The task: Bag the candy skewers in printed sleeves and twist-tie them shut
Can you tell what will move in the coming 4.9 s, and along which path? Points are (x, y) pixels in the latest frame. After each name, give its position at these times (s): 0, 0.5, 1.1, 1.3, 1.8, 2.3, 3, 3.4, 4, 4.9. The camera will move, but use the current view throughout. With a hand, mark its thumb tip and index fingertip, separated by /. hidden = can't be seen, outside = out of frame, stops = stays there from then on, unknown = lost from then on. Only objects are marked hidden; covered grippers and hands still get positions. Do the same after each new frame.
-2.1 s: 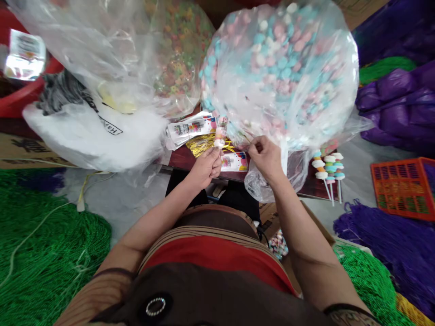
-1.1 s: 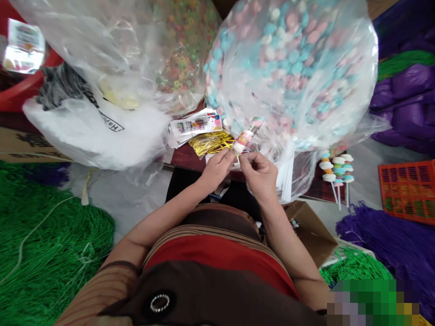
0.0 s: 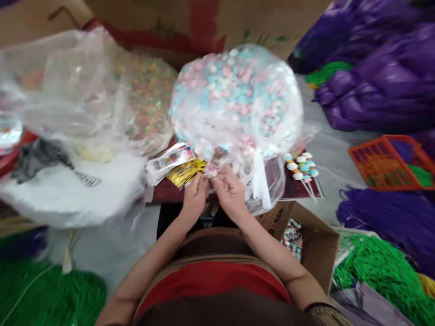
candy skewer in printed sleeve: (215, 163) (222, 196) (197, 166) (209, 204) (233, 212) (283, 217) hidden hidden hidden hidden
clear printed sleeve: (199, 189) (199, 189) (199, 189) (199, 189) (199, 189) (199, 189) (216, 182) (217, 185) (222, 187) (237, 190)
left hand: (209, 174)/(208, 186) (188, 175)/(221, 186) (175, 144)/(198, 170) (202, 177)/(205, 206) (215, 202)/(222, 209) (232, 202)/(240, 202) (215, 174)/(211, 177) (223, 188)/(221, 178) (224, 182)/(216, 192) (223, 187)/(217, 197)
right hand: (215, 176)/(213, 183) (227, 169)/(221, 172) (209, 181)/(207, 185) (211, 172)/(208, 177) (212, 186)/(210, 190) (297, 209)/(293, 206) (270, 188)/(266, 186) (229, 179)/(230, 181) (232, 184)/(234, 184) (243, 177)/(247, 197)

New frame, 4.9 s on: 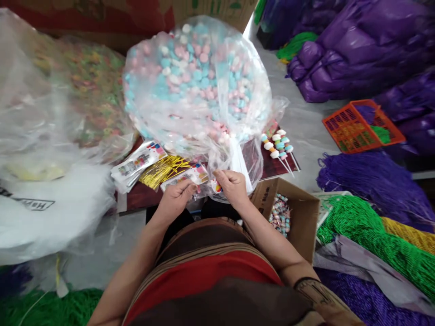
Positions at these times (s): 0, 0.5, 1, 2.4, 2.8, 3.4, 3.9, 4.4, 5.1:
white, orange and blue candy skewer: (269, 147) (269, 146) hidden (244, 179) (241, 184) (232, 182) (222, 187) (215, 171) (198, 170)
clear printed sleeve: (198, 187) (201, 178) (187, 183) (198, 188) (200, 192) (198, 187) (202, 190) (187, 166) (160, 167)
left hand: (197, 184)/(194, 195) (193, 176)/(192, 184) (179, 182)/(186, 186) (190, 192)/(196, 189) (192, 191)/(197, 188) (188, 184)/(195, 184) (194, 184)/(199, 184) (155, 165)/(192, 152) (193, 174)/(194, 165)
right hand: (213, 170)/(223, 188) (281, 162)/(278, 161) unknown

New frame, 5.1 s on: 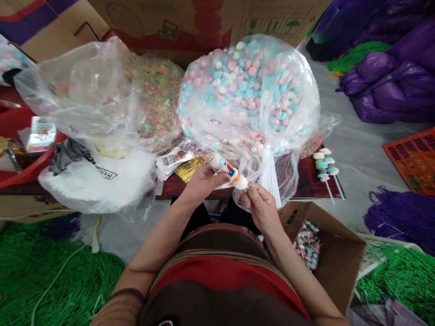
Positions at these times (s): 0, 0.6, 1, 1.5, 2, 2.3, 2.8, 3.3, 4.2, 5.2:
white, orange and blue candy skewer: (229, 172) (224, 170) (230, 169) (212, 167) (211, 161) (206, 166) (207, 166) (206, 165) (201, 162) (196, 159)
clear printed sleeve: (215, 160) (200, 151) (209, 141) (186, 142) (184, 144) (177, 144) (176, 148) (180, 150) (187, 155) (181, 151)
left hand: (230, 173)/(229, 166) (222, 163)/(230, 173) (232, 196)/(233, 162) (208, 149)/(212, 165) (193, 159)/(204, 147) (173, 127)/(181, 133) (177, 134)/(183, 138) (179, 145)/(194, 135) (195, 157)/(200, 150) (200, 152)/(203, 161)
right hand: (250, 187)/(241, 188) (233, 192)/(233, 202) (229, 192)/(236, 206) (224, 185)/(218, 188) (231, 187)/(227, 188) (231, 186)/(230, 185) (227, 188)/(222, 193) (229, 183)/(224, 192) (224, 182)/(219, 184) (215, 184)/(210, 188)

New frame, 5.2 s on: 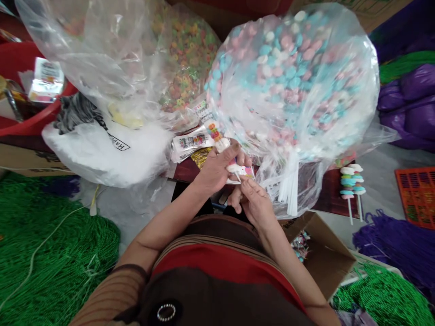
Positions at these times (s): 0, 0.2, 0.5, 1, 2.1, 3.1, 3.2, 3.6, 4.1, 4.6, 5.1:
white, orange and blue candy skewer: (224, 147) (225, 150) (220, 155) (229, 163) (227, 164) (238, 157) (243, 155) (248, 152) (248, 151) (239, 154) (221, 160)
clear printed sleeve: (215, 135) (216, 137) (212, 148) (219, 148) (219, 150) (233, 145) (239, 144) (245, 144) (244, 141) (235, 145) (218, 155)
left hand: (242, 142)/(236, 152) (244, 146)/(238, 157) (205, 115)/(220, 119) (237, 134)/(231, 155) (226, 129)/(223, 132) (220, 136)/(216, 123) (227, 153)/(222, 148) (242, 168)/(243, 166) (239, 165)/(241, 167) (233, 167)/(235, 171) (221, 172)/(223, 174)
right hand: (241, 180)/(232, 182) (240, 181)/(234, 180) (243, 184)/(234, 185) (244, 181)/(237, 191) (240, 186)/(238, 183) (244, 178)/(233, 180) (247, 176)/(236, 178) (249, 178)/(237, 178) (250, 178)/(236, 175) (240, 172)/(232, 182) (237, 176)/(233, 167)

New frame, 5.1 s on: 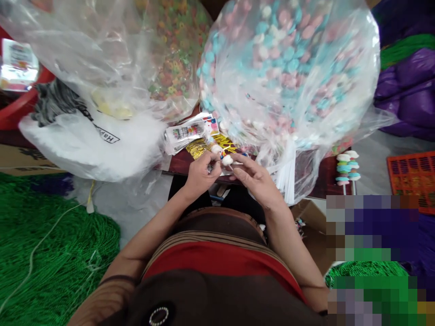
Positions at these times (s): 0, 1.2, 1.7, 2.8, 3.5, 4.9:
white, orange and blue candy skewer: (217, 150) (233, 154) (231, 154) (231, 153) (227, 152) (250, 164)
clear printed sleeve: (213, 145) (237, 147) (235, 148) (229, 148) (226, 145) (247, 155)
left hand: (217, 162)/(219, 165) (226, 168)/(220, 162) (224, 167)/(220, 161) (235, 168)/(228, 172) (227, 166)/(226, 170) (253, 184)/(248, 185)
right hand: (233, 166)/(229, 157) (231, 167)/(227, 166) (232, 169)/(227, 169) (239, 165)/(239, 163) (231, 176)/(231, 163) (254, 176)/(248, 173)

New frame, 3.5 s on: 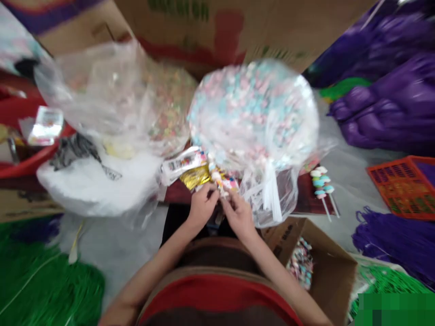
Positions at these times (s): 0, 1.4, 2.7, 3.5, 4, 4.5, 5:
white, orange and blue candy skewer: (217, 177) (234, 186) (217, 159) (204, 168) (208, 165) (212, 166) (205, 177)
clear printed sleeve: (215, 172) (231, 179) (216, 155) (202, 166) (205, 162) (210, 164) (205, 176)
left hand: (218, 189)/(217, 193) (238, 203)/(235, 204) (221, 174)/(219, 165) (221, 188)/(220, 195) (222, 175)/(222, 165) (226, 178)/(230, 180) (201, 153)/(202, 153)
right hand: (222, 198)/(222, 187) (240, 196)/(235, 194) (224, 194)/(218, 193) (226, 190)/(222, 188) (221, 191)/(217, 198) (224, 192)/(220, 203) (214, 207)/(216, 214)

